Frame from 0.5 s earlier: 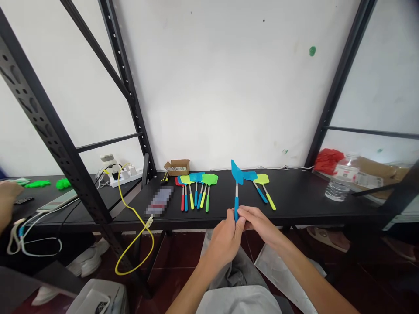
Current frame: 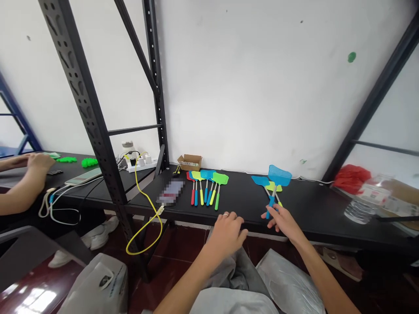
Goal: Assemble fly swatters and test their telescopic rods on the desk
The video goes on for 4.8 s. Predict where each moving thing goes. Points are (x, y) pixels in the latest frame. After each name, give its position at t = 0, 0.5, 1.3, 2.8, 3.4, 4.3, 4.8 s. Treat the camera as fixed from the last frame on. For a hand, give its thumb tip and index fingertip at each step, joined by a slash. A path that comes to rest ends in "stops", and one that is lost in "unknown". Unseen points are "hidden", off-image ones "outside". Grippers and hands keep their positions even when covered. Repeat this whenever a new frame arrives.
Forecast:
blue telescopic fly swatter: (274, 192) (260, 190) (257, 190) (264, 189) stops
green telescopic fly swatter: (219, 188) (219, 188) (225, 194) (269, 211) (254, 212) (252, 219) (252, 218)
left hand: (246, 230)/(244, 224) (229, 220)/(226, 211) (232, 219)/(231, 216) (239, 218)/(243, 221) (256, 221)/(255, 225) (257, 215)/(256, 232) (257, 222)/(251, 236)
right hand: (265, 208)/(265, 209) (268, 206)/(268, 204) (264, 205)/(265, 201) (269, 204)/(262, 198) (260, 207)/(252, 208) (260, 208)/(256, 212) (261, 206)/(256, 210)

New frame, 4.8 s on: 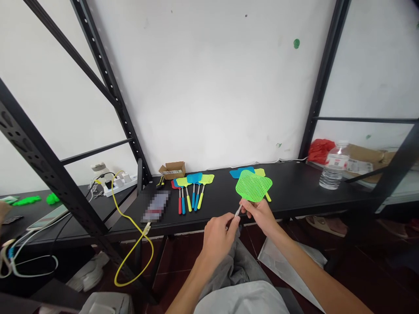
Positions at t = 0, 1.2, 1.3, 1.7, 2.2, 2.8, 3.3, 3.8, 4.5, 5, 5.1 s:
green telescopic fly swatter: (238, 213) (241, 208) (245, 206) (248, 203) (250, 200) (247, 200) (253, 198) (253, 197) (255, 194) stops
left hand: (239, 218)/(237, 232) (234, 218)/(235, 225) (234, 218)/(236, 225) (232, 216)/(231, 226) (227, 217)/(226, 225) (221, 215)/(219, 220) (226, 216)/(226, 221) (226, 215)/(226, 223) (224, 215)/(225, 221) stops
right hand: (242, 200)/(240, 205) (237, 206)/(231, 215) (238, 206)/(232, 216) (248, 195)/(243, 204) (262, 185)/(258, 193) (265, 184)/(260, 190) (243, 198)/(235, 207) (250, 192)/(243, 201) (260, 186)/(256, 193) (271, 181)/(266, 188) (271, 181)/(266, 189)

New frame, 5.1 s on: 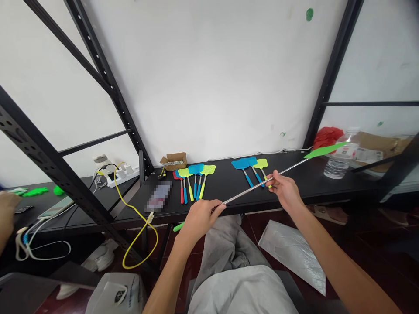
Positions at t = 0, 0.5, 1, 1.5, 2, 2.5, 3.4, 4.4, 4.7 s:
green telescopic fly swatter: (260, 184) (260, 183) (262, 185) (262, 183) (262, 182) (260, 183) (242, 183) (176, 189) (176, 189)
left hand: (224, 205)/(224, 212) (222, 204)/(221, 207) (224, 206)/(223, 210) (223, 205)/(220, 213) (213, 204)/(208, 217) (211, 205)/(206, 216) (188, 193)/(191, 189) (183, 185)/(186, 195) (182, 187)/(185, 193)
right hand: (274, 171)/(268, 179) (260, 177)/(254, 184) (245, 187)/(238, 195) (248, 184)/(241, 192) (264, 175)/(259, 182) (267, 173)/(263, 180) (294, 168)/(289, 175) (253, 184)/(248, 183) (254, 182)/(250, 183)

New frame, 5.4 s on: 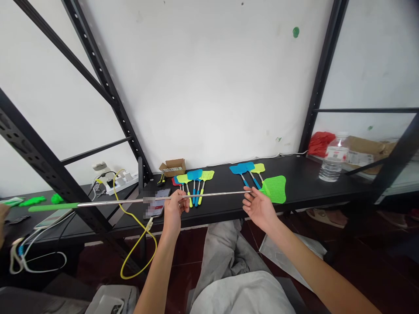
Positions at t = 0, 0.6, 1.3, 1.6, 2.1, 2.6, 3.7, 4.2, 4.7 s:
green telescopic fly swatter: (167, 198) (179, 199) (210, 193) (214, 193) (184, 213) (165, 215) (173, 201) (181, 207) (211, 195)
left hand: (183, 196)/(185, 200) (195, 196)/(197, 203) (186, 189)/(191, 198) (187, 190)/(189, 204) (216, 197)/(213, 215) (195, 200)/(189, 219) (178, 192)/(171, 211) (200, 194)/(194, 213) (184, 194)/(179, 214)
right hand: (252, 188)/(248, 188) (251, 188)/(248, 189) (261, 183)/(259, 185) (263, 182)/(261, 184) (244, 192)/(239, 194) (276, 174)/(269, 181) (283, 174)/(276, 177) (269, 179)/(258, 182) unknown

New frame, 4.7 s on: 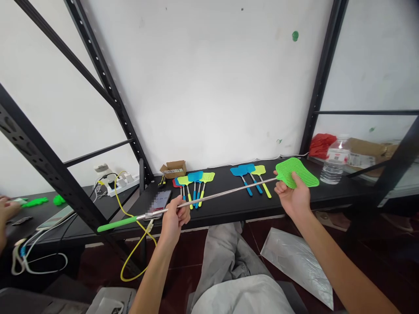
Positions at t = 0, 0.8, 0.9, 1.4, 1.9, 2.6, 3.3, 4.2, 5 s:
green telescopic fly swatter: (211, 197) (203, 200) (204, 200) (204, 205) (206, 210) (230, 196) (231, 199) (248, 191) (241, 198)
left hand: (184, 196)/(179, 216) (179, 198)/(173, 217) (179, 199)/(173, 217) (190, 200)/(186, 219) (203, 203)/(198, 222) (191, 199)/(189, 219) (201, 202)/(199, 222) (197, 202)/(194, 220) (207, 203)/(205, 222)

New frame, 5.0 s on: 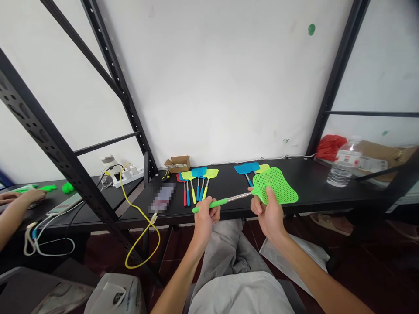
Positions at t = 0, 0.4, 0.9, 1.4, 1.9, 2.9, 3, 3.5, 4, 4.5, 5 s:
green telescopic fly swatter: (247, 194) (255, 189) (242, 187) (228, 196) (230, 192) (244, 192) (244, 192) (247, 192) (244, 187) (240, 182) (240, 182)
left hand: (213, 198)/(210, 216) (216, 197)/(216, 213) (244, 210)/(244, 225) (233, 206)/(235, 221) (231, 208)/(234, 220) (233, 210)/(235, 223) (233, 210)/(235, 223) (235, 211)/(236, 224) (235, 212)/(236, 225) (231, 211)/(231, 220) (216, 208)/(214, 205)
right hand: (270, 186)/(252, 190) (281, 178)/(265, 184) (243, 195)/(236, 197) (234, 209)/(230, 212) (236, 209)/(232, 204) (249, 200)/(245, 199) (248, 199)/(244, 198) (252, 196)/(245, 192) (250, 194)/(245, 191) (253, 194)/(248, 191) (250, 197)/(246, 196)

